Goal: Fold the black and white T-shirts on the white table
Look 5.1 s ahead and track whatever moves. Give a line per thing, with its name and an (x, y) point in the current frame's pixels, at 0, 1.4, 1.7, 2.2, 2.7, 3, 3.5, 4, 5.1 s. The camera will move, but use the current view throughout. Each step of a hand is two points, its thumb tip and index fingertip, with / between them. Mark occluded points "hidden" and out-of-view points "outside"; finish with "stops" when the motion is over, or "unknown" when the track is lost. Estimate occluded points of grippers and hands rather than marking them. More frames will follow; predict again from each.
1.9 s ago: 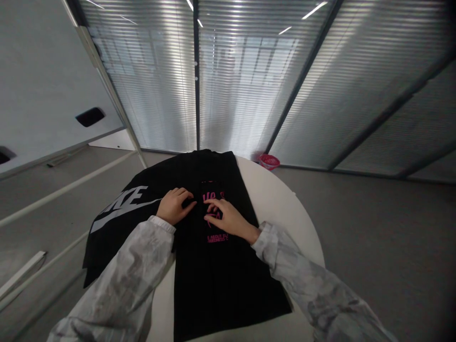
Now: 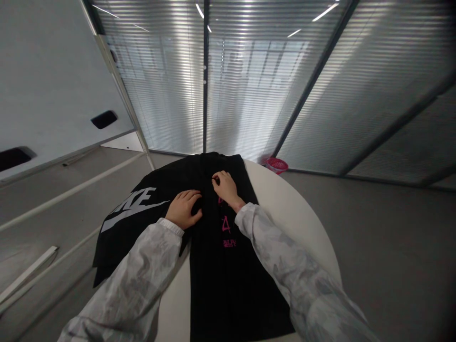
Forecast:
left hand: (201, 210)/(204, 199) (199, 204)/(197, 198) (199, 204)/(197, 198) (199, 203)/(198, 198) (199, 204)/(198, 198) (200, 205)/(200, 198) (207, 219)/(212, 209) (207, 219)/(212, 208) (208, 219)/(210, 206)
right hand: (214, 180)/(213, 180) (214, 166)/(216, 166) (226, 160)/(228, 160) (261, 161)/(261, 160) (228, 165)/(229, 162) (230, 167)/(232, 161) (235, 167)/(241, 161) unknown

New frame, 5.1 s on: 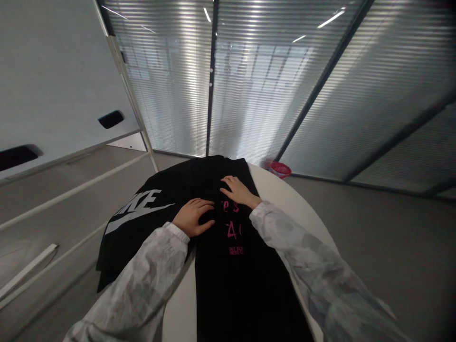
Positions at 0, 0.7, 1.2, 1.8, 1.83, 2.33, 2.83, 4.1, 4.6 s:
black T-shirt with pink lettering: (234, 247) (239, 249) (235, 247) (234, 245) (234, 245) (233, 247) (233, 248) (237, 239) (237, 236)
left hand: (214, 224)/(216, 211) (219, 313)/(236, 257) (216, 276)/(218, 265) outside/(229, 278) outside/(228, 279) outside/(216, 297) (204, 335)/(220, 314) (210, 291)/(203, 293) (208, 231)/(210, 228)
right hand: (221, 191)/(220, 182) (252, 254)/(246, 226) (228, 279)/(231, 273) (236, 294)/(221, 261) (236, 295)/(221, 262) (244, 315)/(226, 272) (255, 317)/(236, 275) (288, 284)/(275, 275) (272, 244)/(261, 238)

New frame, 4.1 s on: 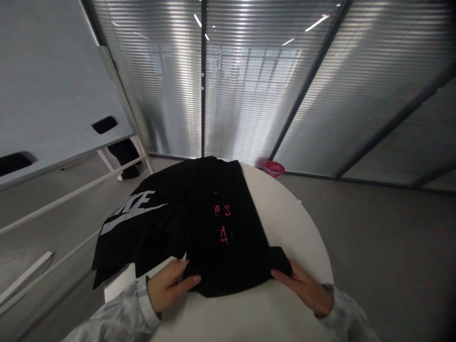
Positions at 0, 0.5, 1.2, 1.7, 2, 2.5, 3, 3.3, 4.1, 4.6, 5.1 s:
black T-shirt with pink lettering: (227, 233) (226, 230) (222, 202) (222, 204) (222, 198) (222, 199) (222, 196) (223, 200) (223, 209) (222, 218) (222, 222)
left hand: (199, 280)/(194, 284) (197, 226)/(200, 223) (198, 171)/(194, 174) (199, 170)/(196, 175) (194, 170)/(192, 172) (193, 164)/(192, 168) unknown
right hand: (272, 270)/(263, 265) (257, 235)/(250, 231) (237, 171)/(236, 174) (241, 178)/(243, 181) (248, 172)/(246, 172) (245, 172)/(245, 172) (245, 174)/(245, 174) (242, 184)/(246, 181) (267, 230)/(268, 224) (269, 245)/(265, 239) (265, 248)/(266, 243)

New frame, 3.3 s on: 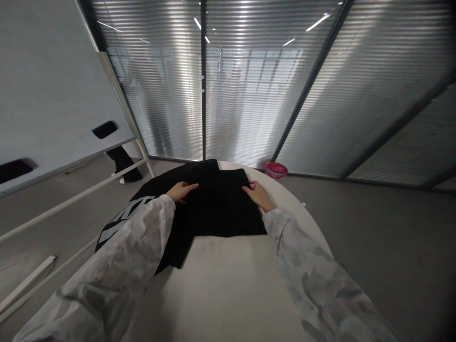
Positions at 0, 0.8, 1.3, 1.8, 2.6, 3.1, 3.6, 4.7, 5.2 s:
black T-shirt with pink lettering: (224, 204) (224, 215) (223, 225) (223, 229) (225, 226) (232, 225) (269, 216) (267, 216) (266, 212)
left hand: (199, 185)/(191, 188) (184, 236)/(179, 236) (180, 248)/(177, 249) (182, 247)/(181, 244) (203, 203)/(190, 191) (203, 189)/(198, 181) (247, 218)/(246, 199) (242, 250)/(245, 230) (242, 248)/(242, 233)
right hand: (244, 188)/(248, 185) (270, 237)/(271, 230) (273, 253)/(268, 247) (268, 257)/(270, 251) (244, 203)/(252, 190) (259, 198)/(265, 186) (287, 199)/(295, 187) (277, 194)/(282, 186) (262, 201)/(266, 188)

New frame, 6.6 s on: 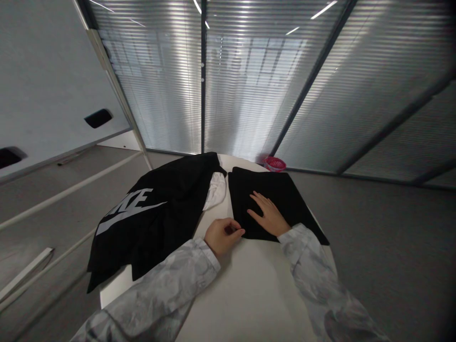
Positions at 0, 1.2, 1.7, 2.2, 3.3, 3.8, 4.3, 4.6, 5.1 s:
left hand: (245, 231)/(240, 231) (237, 214)/(236, 212) (227, 169)/(229, 174) (235, 176)/(231, 172) (254, 206)/(247, 189) (245, 250)/(252, 231) (240, 257)/(246, 239) (240, 259)/(246, 242) (239, 261)/(247, 242)
right hand: (249, 210)/(249, 196) (253, 207)/(255, 195) (239, 228)/(243, 230) (237, 234)/(241, 234) (276, 190)/(282, 181) (277, 190)/(283, 182) (259, 203)/(262, 190) stops

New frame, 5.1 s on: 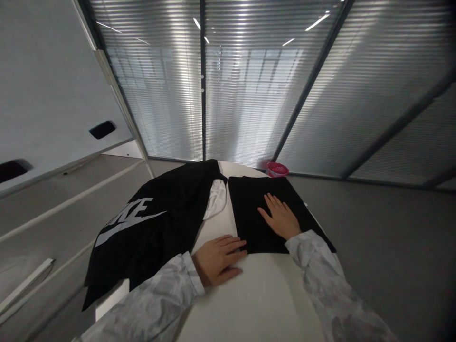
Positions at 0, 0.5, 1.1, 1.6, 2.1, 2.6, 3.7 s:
black Nike T-shirt: (152, 218) (152, 218) (152, 218) (152, 218) (152, 218) (152, 216) (169, 218)
left hand: (241, 275)/(249, 254) (241, 275)/(249, 252) (241, 275)/(248, 252) (241, 274)/(248, 253) (195, 221)/(190, 205) (185, 214)/(183, 214) (183, 230)/(181, 220)
right hand: (261, 209)/(264, 195) (261, 208)/(265, 195) (259, 211)/(263, 197) (259, 211)/(262, 198) (258, 206)/(257, 198) (214, 201)/(215, 200) (223, 195)/(225, 198)

